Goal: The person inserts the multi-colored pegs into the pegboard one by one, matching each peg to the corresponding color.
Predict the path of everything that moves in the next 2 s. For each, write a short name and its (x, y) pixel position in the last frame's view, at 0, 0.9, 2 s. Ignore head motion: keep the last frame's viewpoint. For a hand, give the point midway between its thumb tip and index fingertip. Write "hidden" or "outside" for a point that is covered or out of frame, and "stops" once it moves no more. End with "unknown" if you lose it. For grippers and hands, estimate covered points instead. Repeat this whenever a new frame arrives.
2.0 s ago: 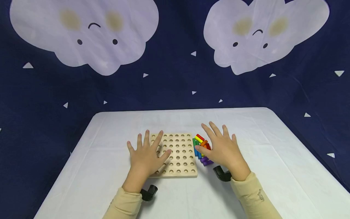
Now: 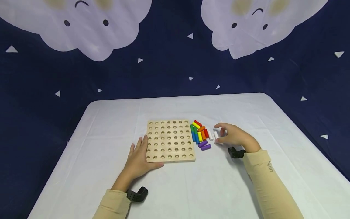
white peg: (216, 135) (202, 118) (180, 117)
right hand: (216, 134) (201, 120) (179, 118)

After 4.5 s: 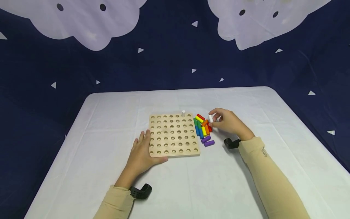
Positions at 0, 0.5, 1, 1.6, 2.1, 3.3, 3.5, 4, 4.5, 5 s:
white peg: (211, 119) (200, 113) (192, 110) (189, 111) stops
red peg: (210, 128) (210, 128) (210, 128) (210, 128) (210, 128) (211, 125) (210, 121) (195, 115) (186, 116) (184, 116)
right hand: (210, 121) (200, 114) (192, 112) (188, 113) (190, 113) (211, 127) (210, 124) (195, 117) (185, 118) (184, 118)

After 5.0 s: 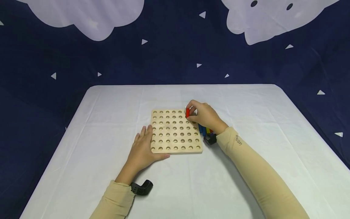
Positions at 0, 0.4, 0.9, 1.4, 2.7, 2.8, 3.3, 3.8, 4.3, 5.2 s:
red peg: (205, 113) (205, 113) (205, 113) (205, 113) (205, 113) (205, 113) (205, 111) (207, 112) (204, 109) (195, 113)
right hand: (187, 115) (187, 115) (187, 116) (188, 117) (207, 112) (206, 112) (205, 112) (207, 114) (203, 111) (194, 115)

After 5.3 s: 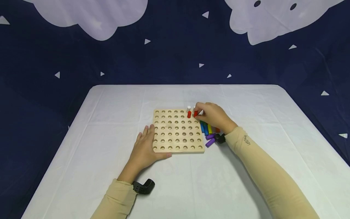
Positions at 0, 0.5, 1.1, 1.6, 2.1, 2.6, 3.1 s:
orange peg: (217, 130) (217, 130) (218, 127) (218, 125) (210, 123) (206, 121) (191, 120)
right hand: (195, 116) (199, 114) (217, 129) (216, 127) (210, 125) (206, 123) (192, 121)

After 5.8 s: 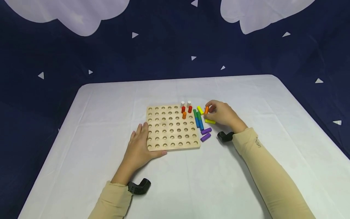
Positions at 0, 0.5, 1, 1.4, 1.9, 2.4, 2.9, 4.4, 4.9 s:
orange peg: (206, 110) (203, 109) (193, 112) (191, 113) stops
yellow peg: (211, 122) (211, 122) (211, 122) (211, 122) (211, 122) (211, 122) (213, 120) (186, 119) (185, 120)
right hand: (206, 112) (202, 110) (192, 114) (191, 115) (200, 111) (211, 120) (212, 122) (187, 122) (186, 124)

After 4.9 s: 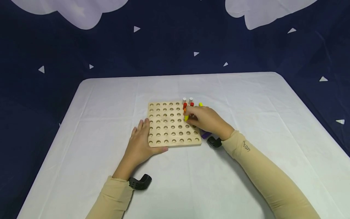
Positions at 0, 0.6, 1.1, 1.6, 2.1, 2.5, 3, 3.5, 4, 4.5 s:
yellow peg: (201, 105) (201, 105) (201, 105) (204, 107) (205, 109) (197, 115) (194, 116) stops
right hand: (188, 121) (197, 114) (204, 106) (203, 108) (204, 110) (197, 117) (194, 119) (195, 118) (202, 112) (201, 113)

